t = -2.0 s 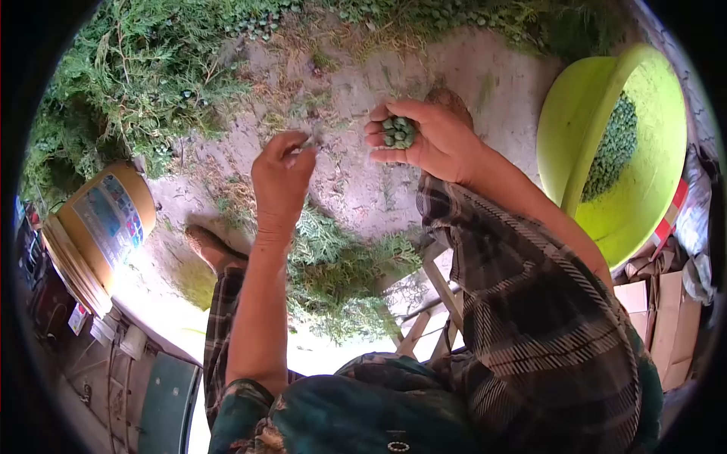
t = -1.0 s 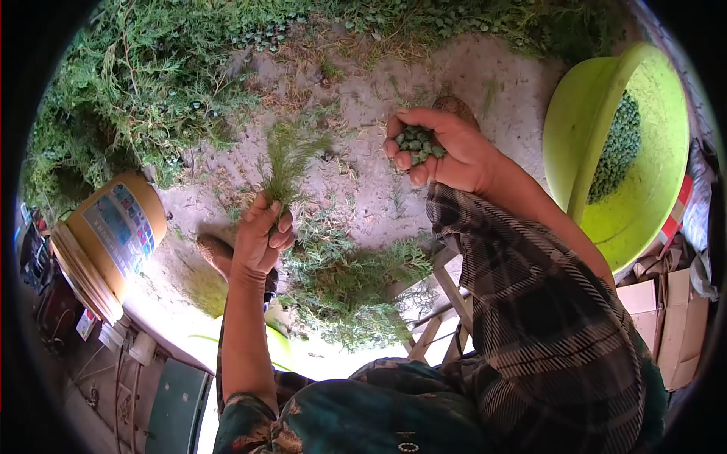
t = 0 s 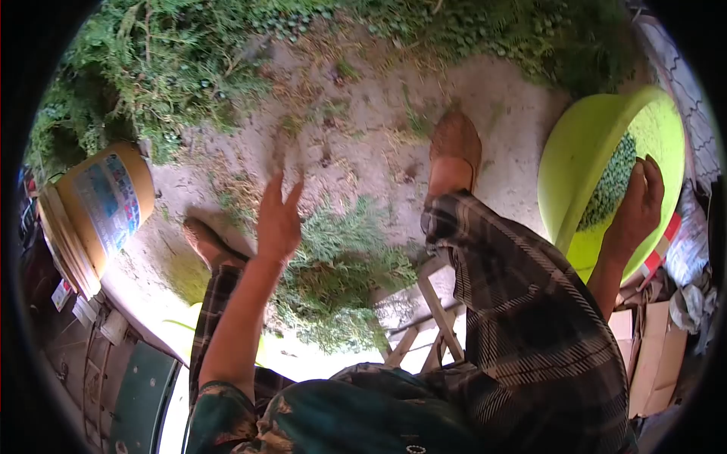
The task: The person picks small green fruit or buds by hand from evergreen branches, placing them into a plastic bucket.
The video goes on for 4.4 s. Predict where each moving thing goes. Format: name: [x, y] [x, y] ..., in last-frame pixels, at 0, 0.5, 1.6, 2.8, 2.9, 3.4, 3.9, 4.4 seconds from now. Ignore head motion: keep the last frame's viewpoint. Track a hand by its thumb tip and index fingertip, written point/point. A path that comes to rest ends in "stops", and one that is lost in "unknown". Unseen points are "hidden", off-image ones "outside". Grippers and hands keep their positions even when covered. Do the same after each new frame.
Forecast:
left hand: [288, 209]/[298, 182] [268, 158]/[272, 157] [338, 137]/[343, 148] [225, 103]/[224, 98] [231, 110]/[228, 102] [325, 148]/[320, 133] [231, 88]/[224, 83] [238, 77]/[237, 73]
right hand: [639, 167]/[639, 159] [397, 160]/[393, 160] [361, 122]/[343, 88] [370, 126]/[365, 130] [374, 126]/[369, 130] [370, 133]/[365, 159] [376, 138]/[370, 150] [380, 160]/[376, 160]

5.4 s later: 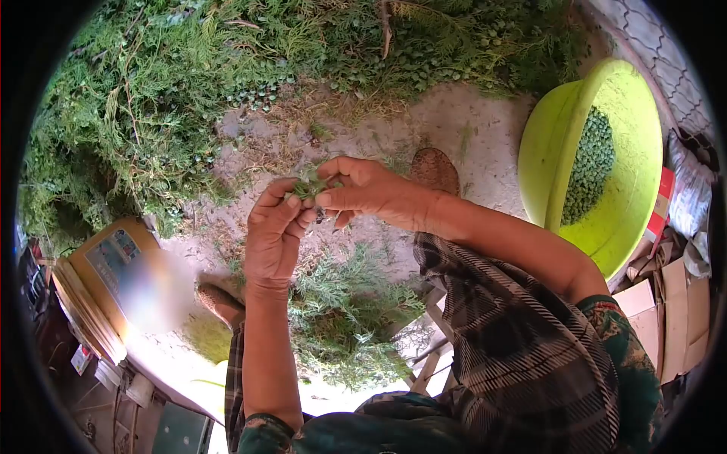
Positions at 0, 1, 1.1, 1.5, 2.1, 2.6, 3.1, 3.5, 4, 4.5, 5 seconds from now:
small sprig with cones: [309, 188] [324, 201] [327, 200] [321, 213] hidden hidden hidden hidden hidden hidden hidden
handful of green cones: hidden hidden hidden hidden [364, 200] [366, 198] [364, 186] [375, 194] [378, 192] [376, 195] [348, 197]
left hand: [292, 198]/[294, 181] [334, 199]/[333, 191] [344, 202]/[338, 197] [340, 204]/[335, 193] [232, 164]/[233, 166] [232, 151]/[230, 152] [293, 164]/[293, 158] [239, 115]/[235, 115] [261, 161]/[258, 155] [227, 174]/[222, 174] [298, 195]/[303, 178]
right hand: [322, 194]/[316, 183] [339, 186]/[342, 196] [345, 181]/[347, 198] [341, 183]/[343, 208] [350, 180]/[354, 202] [353, 178]/[355, 198] [357, 163]/[349, 183] [363, 177]/[360, 194] [368, 171]/[358, 185] [365, 176]/[356, 192] [325, 171]/[322, 185]

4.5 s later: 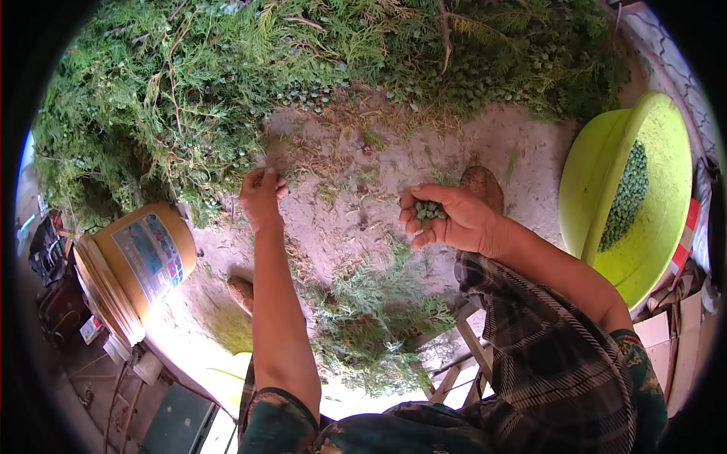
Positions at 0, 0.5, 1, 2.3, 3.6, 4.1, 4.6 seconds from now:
handful of green cones: [428, 210] [404, 211] hidden [394, 201] [420, 218] [423, 228] hidden
left hand: [272, 172]/[266, 171] [354, 204]/[359, 187] [249, 171]/[246, 159] [341, 215]/[343, 203] [259, 173]/[254, 168] [299, 178]/[296, 173] [380, 207]/[375, 195]
right hand: [418, 190]/[409, 205] [385, 183]/[378, 196] [444, 270]/[452, 251] [384, 172]/[372, 196] [403, 191]/[405, 215] [414, 216]/[414, 226] [391, 221]/[386, 215]

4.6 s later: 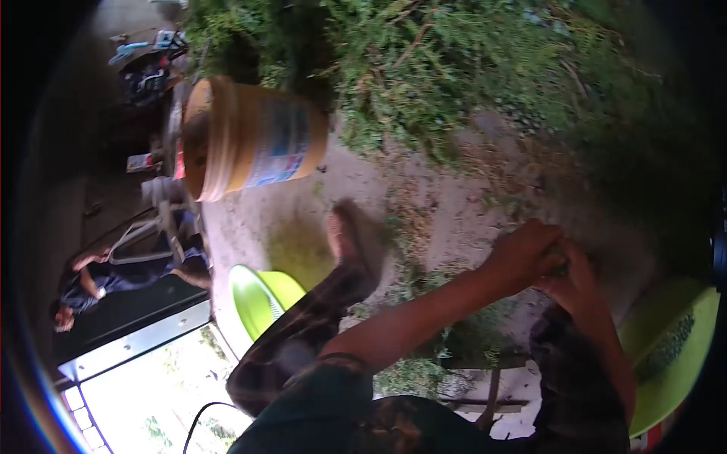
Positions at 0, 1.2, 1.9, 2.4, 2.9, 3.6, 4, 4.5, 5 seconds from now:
leafy evergreen twig: hidden [474, 153] [504, 148] [567, 211] [558, 228] [507, 271] [490, 347] [490, 347] hidden
left hand: [551, 243]/[553, 232] [466, 196]/[470, 194] [482, 221]/[488, 202] [517, 281]/[516, 260] [523, 217]/[524, 211] [497, 267]/[510, 262] [479, 226]/[479, 223] [471, 194]/[467, 189] [526, 241]/[523, 238]
right hand: [549, 257]/[542, 251] [561, 237]/[554, 257] [611, 293]/[613, 266] [570, 247]/[553, 245] [573, 250]/[566, 247] [588, 221]/[583, 217] [551, 246]/[551, 245] [541, 252]/[543, 243] [540, 245]/[529, 239]

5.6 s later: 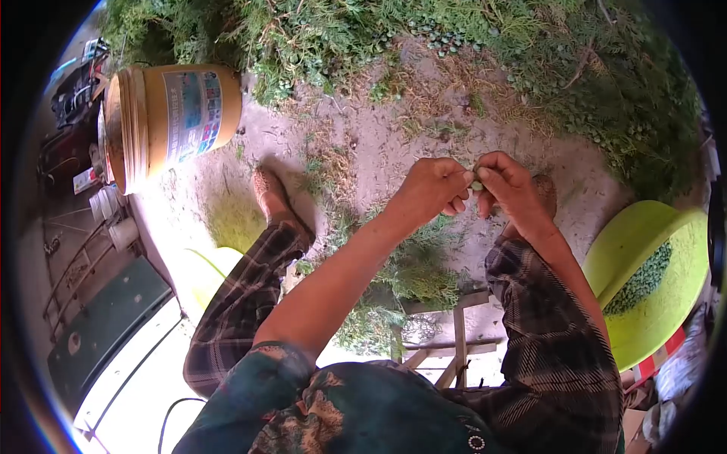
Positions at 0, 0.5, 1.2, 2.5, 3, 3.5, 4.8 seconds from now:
small sprig with cones: hidden hidden hidden [493, 151] [494, 156] [459, 189] hidden
left hand: [471, 176]/[467, 189] [474, 178]/[472, 190] [384, 66]/[379, 68] [489, 123]/[487, 133] [496, 144]/[493, 146] [462, 181]/[465, 182] [412, 97]/[412, 90]
right hand: [483, 171]/[476, 174] [491, 176]/[487, 178] [495, 163]/[488, 178] [497, 165]/[492, 167] [495, 169]/[489, 172] [512, 161]/[502, 173] [493, 187]/[486, 197]

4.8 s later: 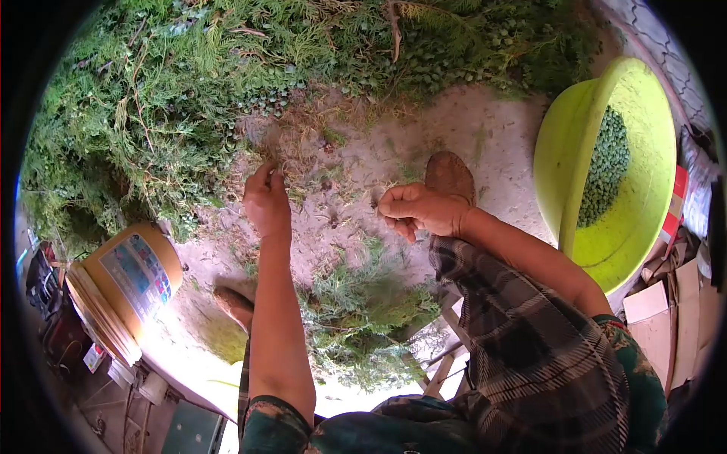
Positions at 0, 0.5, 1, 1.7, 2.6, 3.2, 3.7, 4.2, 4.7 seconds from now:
handful of green cones: hidden [391, 210] [381, 209] [375, 200] [359, 202] [361, 211] [368, 204] [358, 196] [374, 211]
left hand: [276, 172]/[273, 165] [280, 187]/[276, 177] [256, 157]/[250, 153] [295, 183]/[288, 174] [278, 193]/[280, 186] [337, 206]/[338, 201] [248, 162]/[240, 152] [302, 186]/[298, 176] [234, 179]/[226, 175]
right hand: [384, 206]/[386, 218] [382, 192]/[379, 205] [371, 189]/[367, 209] [368, 180]/[358, 197] [348, 181]/[338, 196] [349, 183]/[345, 209] [358, 183]/[352, 202] [352, 169]/[338, 190] [354, 188]/[355, 209]

